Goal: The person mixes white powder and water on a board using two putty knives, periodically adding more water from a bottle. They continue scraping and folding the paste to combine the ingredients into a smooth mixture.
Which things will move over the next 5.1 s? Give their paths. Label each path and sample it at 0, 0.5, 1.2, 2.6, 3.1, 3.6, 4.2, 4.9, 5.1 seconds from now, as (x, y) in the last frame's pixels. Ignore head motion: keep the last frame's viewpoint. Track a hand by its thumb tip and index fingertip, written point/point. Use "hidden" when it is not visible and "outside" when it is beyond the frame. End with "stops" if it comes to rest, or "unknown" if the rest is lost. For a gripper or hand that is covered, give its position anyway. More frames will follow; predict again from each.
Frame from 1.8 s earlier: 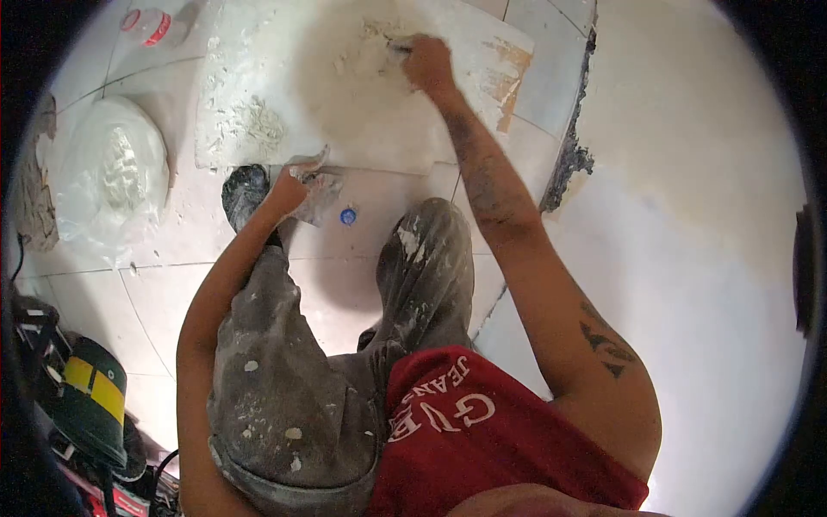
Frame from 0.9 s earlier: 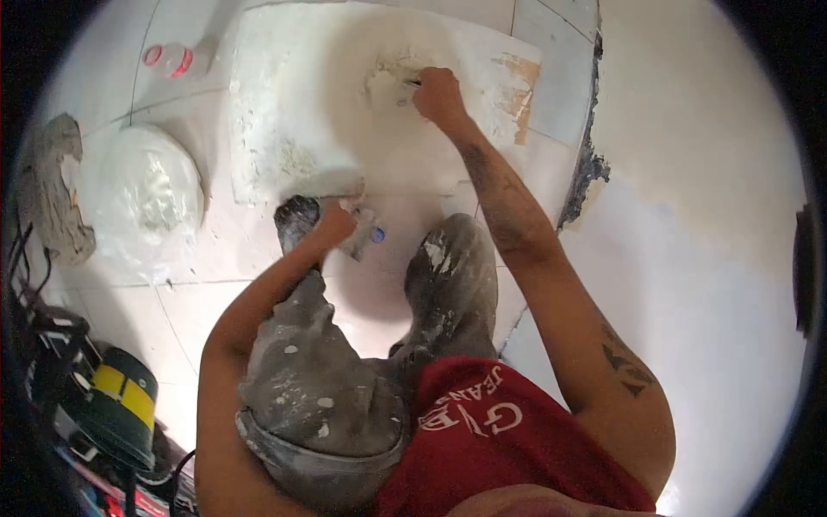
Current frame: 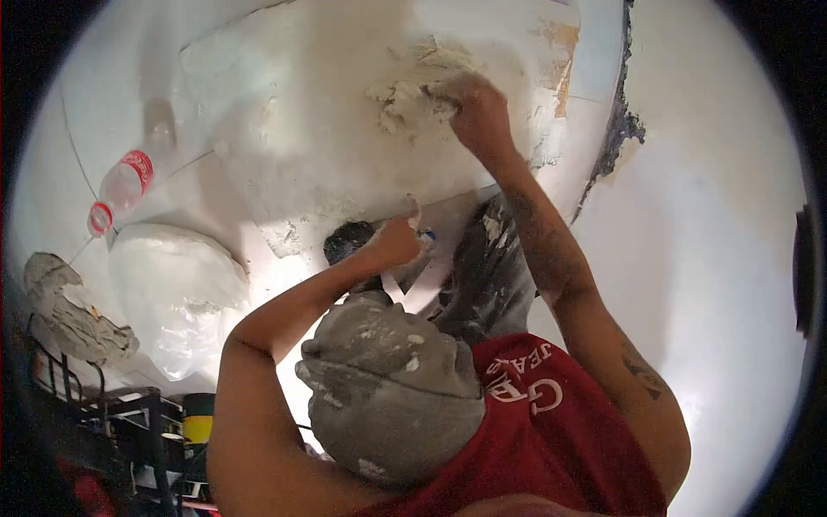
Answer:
dark metal putty knife: (441, 96) (471, 105) (485, 148) (419, 192) (407, 145) (469, 124) (471, 145) (471, 141) (456, 125)
wide plaster-coated putty knife: (411, 262) (389, 212) (509, 168) (362, 252) (373, 256) (374, 248) (385, 259) (377, 248) (375, 245)
left hand: (425, 241)/(413, 207) (392, 205)/(388, 191) (514, 169)/(504, 158) (338, 255)/(340, 244) (351, 257)/(355, 246) (349, 243)/(354, 239) (367, 252)/(364, 243) (356, 243)/(352, 235) (352, 244)/(351, 237)
right hand: (464, 110)/(435, 94) (496, 118)/(472, 99) (494, 146)/(493, 138) (414, 207)/(412, 202) (394, 162)/(400, 148) (484, 128)/(481, 111) (463, 166)/(451, 139) (473, 146)/(460, 130) (471, 142)/(455, 123)

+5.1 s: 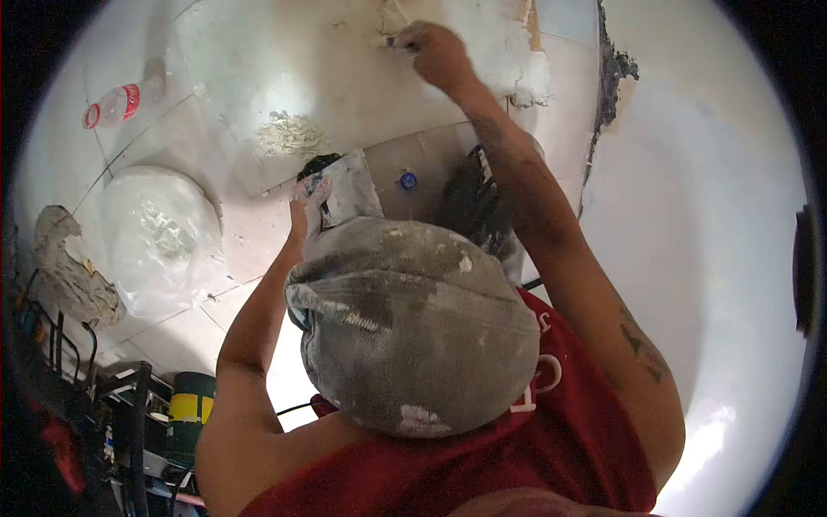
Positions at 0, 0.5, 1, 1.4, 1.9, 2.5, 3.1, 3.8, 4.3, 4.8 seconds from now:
dark metal putty knife: (403, 43) (417, 31) (411, 39) (402, 35) (412, 43) (420, 48) (405, 32) (411, 31) (402, 61) (389, 43)
right hand: (422, 57)/(402, 42) (423, 43)/(408, 35) (421, 45)/(404, 36) (416, 45)/(401, 37) (421, 51)/(404, 45) (431, 52)/(412, 47) (409, 33)/(401, 24) (424, 42)/(412, 31) (416, 55)/(400, 49) (401, 45)/(390, 38)

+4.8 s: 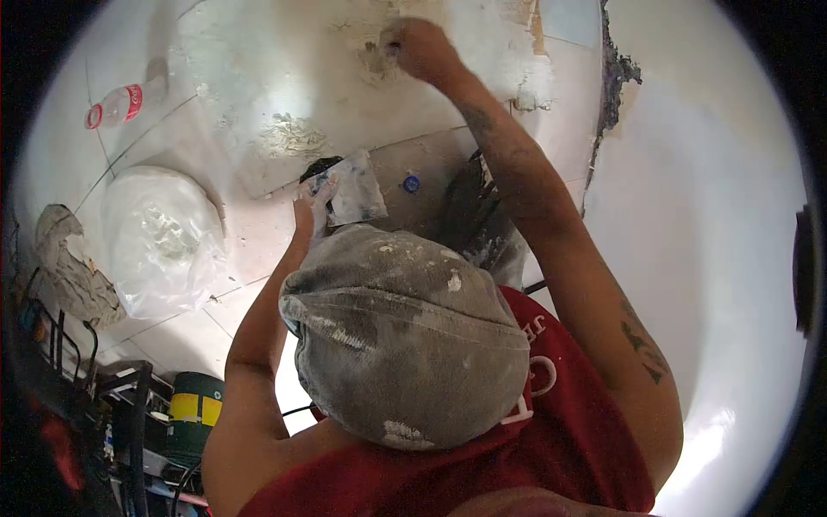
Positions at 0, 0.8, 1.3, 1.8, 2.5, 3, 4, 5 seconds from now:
dark metal putty knife: (393, 47) (360, 2) (381, 48) (402, 54) (406, 36) (431, 38) (451, 68) (420, 59)
wide plaster-coated putty knife: (353, 190) (347, 190) (349, 189) (351, 190) (351, 190) (346, 131) (369, 31) (373, 54)
left hand: (332, 179)/(333, 183) (333, 179)/(336, 179) (328, 178)/(333, 180) (334, 179)/(333, 184) (331, 182)/(329, 180) (339, 132)/(327, 124) (376, 24)/(362, 13) (361, 37)/(349, 35)
right hand: (405, 48)/(394, 41) (374, 9)/(364, 3) (405, 44)/(386, 44) (426, 55)/(407, 47) (420, 42)/(400, 30) (440, 41)/(425, 27) (469, 74)/(465, 60) (440, 82)/(426, 61)

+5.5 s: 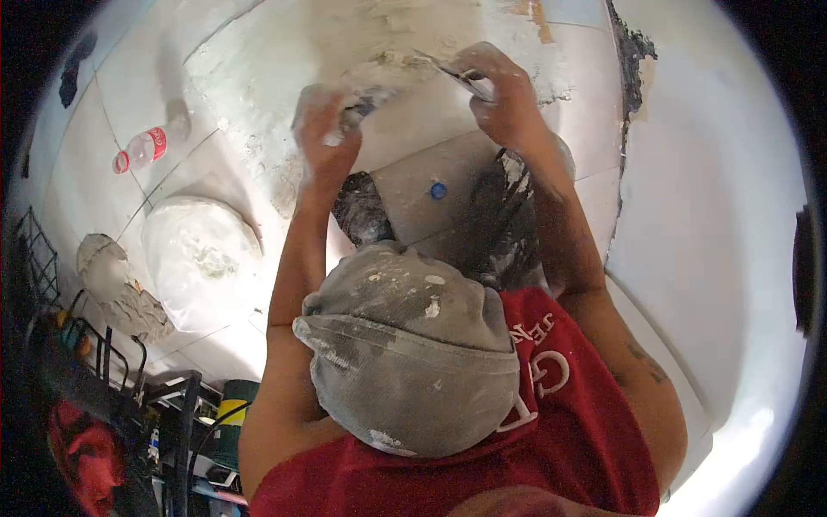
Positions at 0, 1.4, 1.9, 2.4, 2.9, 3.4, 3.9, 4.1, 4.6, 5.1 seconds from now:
dark metal putty knife: (455, 74) (417, 73) (429, 64) (413, 124) (402, 42) (436, 26) (456, 68) (453, 59) (447, 64) (435, 57)
wide plaster-coated putty knife: (366, 103) (382, 83) (377, 100) (333, 158) (362, 192) stops
left hand: (357, 115)/(349, 94) (391, 111)/(390, 109) (366, 110)/(365, 104) (316, 155)/(307, 152) (368, 181)/(355, 179) (368, 185)/(349, 180) (368, 183)/(348, 176) stops
right hand: (482, 92)/(461, 68) (444, 88)/(421, 68) (457, 71)/(431, 57) (398, 141)/(395, 132) (426, 46)/(399, 30) (440, 22)/(431, 12) (464, 86)/(438, 69) (451, 76)/(429, 64) (437, 72)/(422, 66) (424, 65)/(414, 62)

